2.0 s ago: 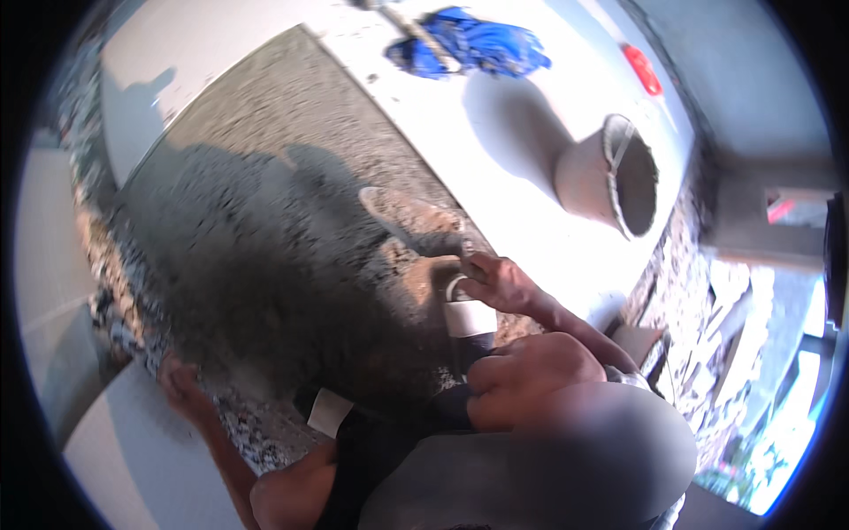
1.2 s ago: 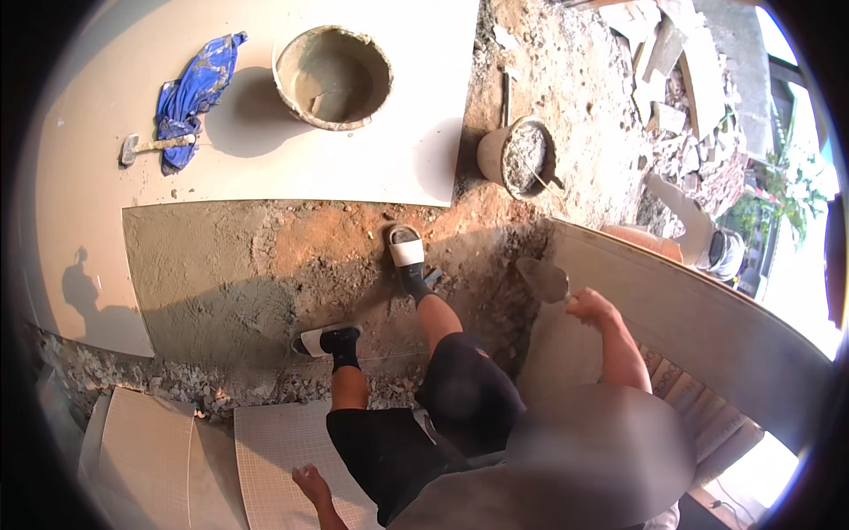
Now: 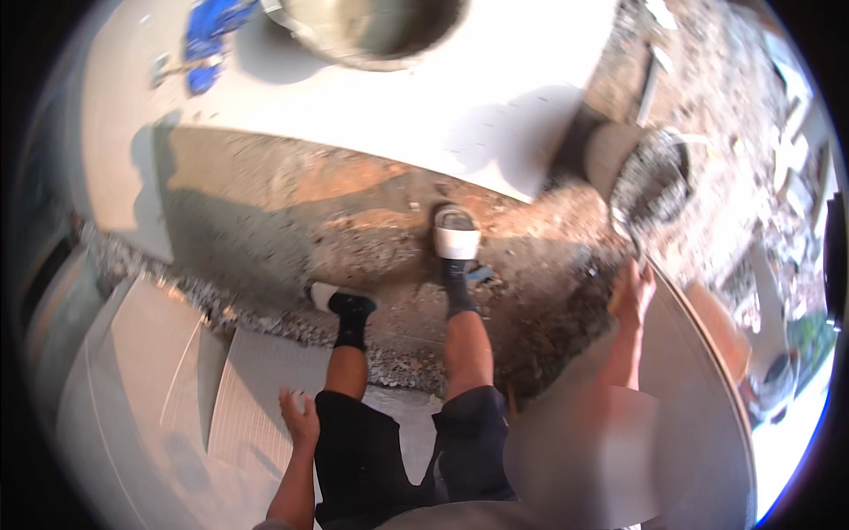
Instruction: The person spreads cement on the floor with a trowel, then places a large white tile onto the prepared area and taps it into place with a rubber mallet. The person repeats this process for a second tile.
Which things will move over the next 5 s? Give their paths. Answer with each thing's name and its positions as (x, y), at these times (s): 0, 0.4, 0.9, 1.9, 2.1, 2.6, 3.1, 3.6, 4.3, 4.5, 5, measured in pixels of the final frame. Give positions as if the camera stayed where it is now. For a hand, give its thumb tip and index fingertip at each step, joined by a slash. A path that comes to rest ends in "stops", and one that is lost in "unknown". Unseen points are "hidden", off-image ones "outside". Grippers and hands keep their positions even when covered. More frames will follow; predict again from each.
wooden-handled metal trowel: (630, 238) (465, 272) (201, 154) (174, 143) (174, 134) (165, 154) (212, 151) (216, 132) (188, 217) (183, 204) (191, 251)
left hand: (307, 398)/(299, 393) (305, 415)/(301, 412) (262, 336)/(259, 337) (227, 287)/(223, 293) stops
right hand: (628, 259)/(629, 258) (484, 332)/(492, 323) (220, 165)/(223, 149) (183, 143)/(183, 131) (179, 137)/(186, 122) (166, 158)/(178, 149) (213, 161)/(225, 153) (229, 148)/(233, 138) (199, 229)/(204, 218) (184, 209)/(196, 204) (196, 254)/(206, 244)

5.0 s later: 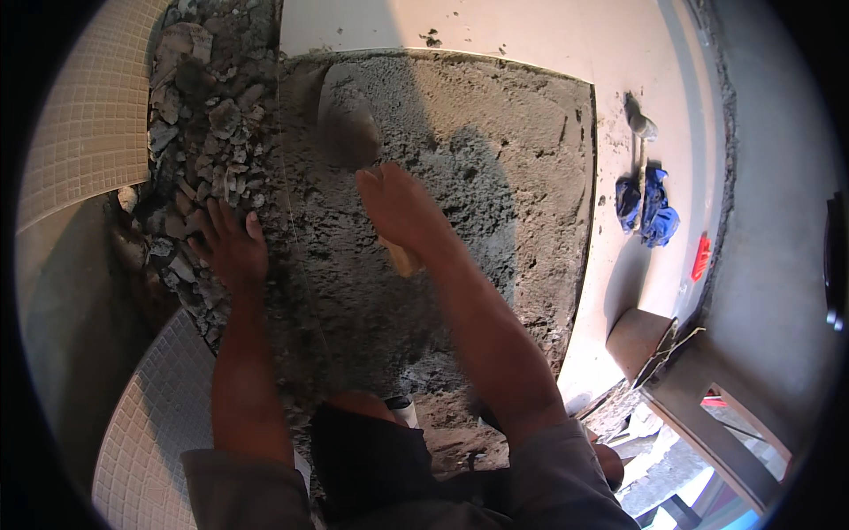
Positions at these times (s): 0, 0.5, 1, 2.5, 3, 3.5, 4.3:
wooden-handled metal trowel: (356, 139) (327, 140) (350, 134) (400, 137) (360, 126) (345, 154) (395, 251)
right hand: (376, 176)/(389, 191) (337, 180)/(360, 185) (385, 160)/(403, 174) (430, 155)/(435, 174) (412, 145)/(423, 156) (391, 155)/(416, 167) (422, 294)/(440, 288)

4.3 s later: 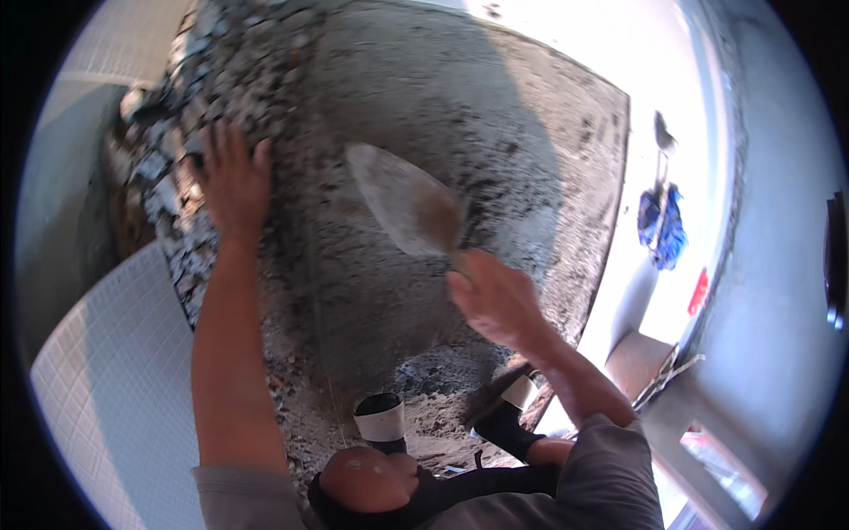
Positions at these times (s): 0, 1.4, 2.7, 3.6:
wooden-handled metal trowel: (422, 216) (509, 250) (553, 346) (533, 348)
left hand: (262, 143)/(229, 125) (248, 141)/(220, 120) (236, 121)/(208, 99) (211, 307)/(178, 283)
right hand: (446, 267)/(464, 267) (538, 279)/(551, 284) (539, 381)/(542, 373) (531, 382)/(536, 377)

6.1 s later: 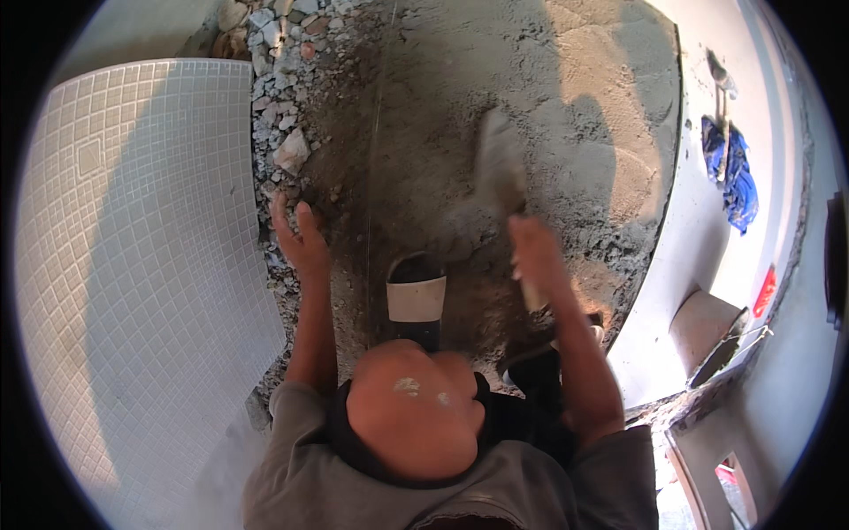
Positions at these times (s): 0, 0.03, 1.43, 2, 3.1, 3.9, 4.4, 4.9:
wooden-handled metal trowel: (504, 183) (481, 193) (492, 134) (432, 228) (515, 171) (600, 285) (628, 273) (662, 256)
left hand: (301, 202)/(281, 191) (302, 204)/(282, 194) (310, 228)/(295, 216) (298, 206)/(278, 193) (358, 158)/(333, 140) (340, 147)/(324, 130) (330, 147)/(315, 130) (358, 133)/(340, 115)
right hand: (521, 225)/(521, 239) (498, 232)/(501, 247) (511, 184)/(508, 179) (451, 254)/(446, 259) (533, 219)/(517, 230) (589, 310)/(595, 312) (621, 303)/(609, 310) (634, 330)/(632, 322)

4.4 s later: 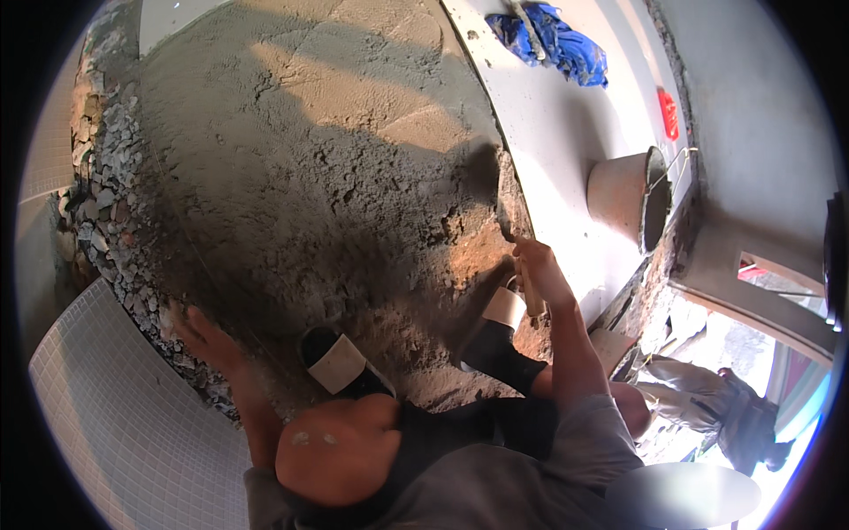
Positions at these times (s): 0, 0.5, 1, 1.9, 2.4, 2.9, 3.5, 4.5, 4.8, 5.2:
wooden-handled metal trowel: (508, 212) (502, 193) (474, 224) (655, 296) hidden hidden hidden hidden hidden hidden
large white tile with grid back: (126, 411) (126, 411) (126, 411) (126, 411) (126, 411) (126, 411) (143, 475) (129, 497) (100, 449) hidden
left hand: (189, 309)/(174, 300) (195, 286)/(179, 277) (190, 311)/(175, 302) (175, 284)/(156, 270) (262, 274)/(256, 252) (230, 485)/(213, 401) outside outside outside unknown
right hand: (520, 243)/(514, 255) (521, 282)/(517, 273) (469, 289)/(478, 283) (621, 310)/(618, 312) (566, 280)/(562, 270) (290, 407)/(243, 392) (212, 229)/(209, 222) unknown

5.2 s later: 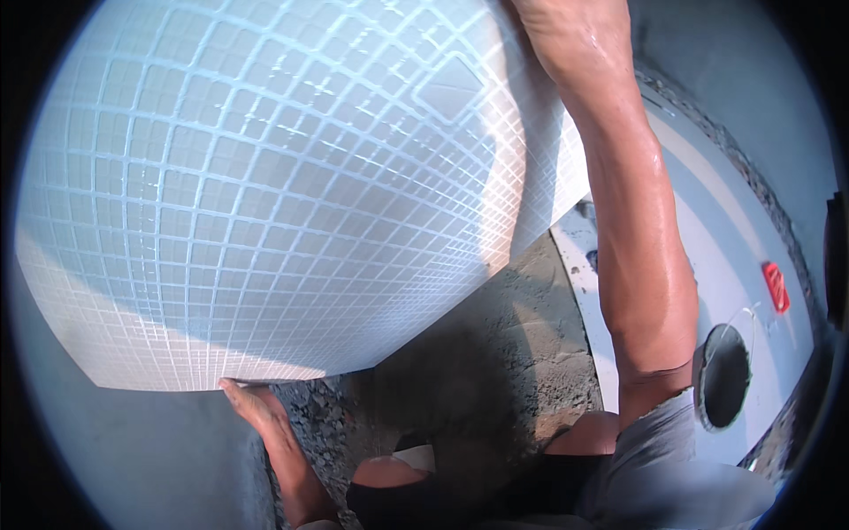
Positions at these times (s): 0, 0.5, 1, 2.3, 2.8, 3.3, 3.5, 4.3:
large white tile with grid back: (299, 199) (471, 195) (418, 333) (503, 296) (479, 332) (466, 316) (464, 315) (476, 320)
left hand: (216, 383)/(219, 366) (343, 200)/(371, 198) (341, 268)/(376, 247) (389, 318)/(390, 337) (370, 353)/(378, 368) (365, 323)/(374, 344) (364, 321)/(374, 341) (357, 328)/(366, 346)
right hand: outside (550, 436)/(641, 403) (625, 310)/(645, 260) (664, 354)/(677, 348) (632, 368)/(637, 361) (613, 338)/(624, 322) (610, 339)/(622, 320) (602, 318)/(595, 341)

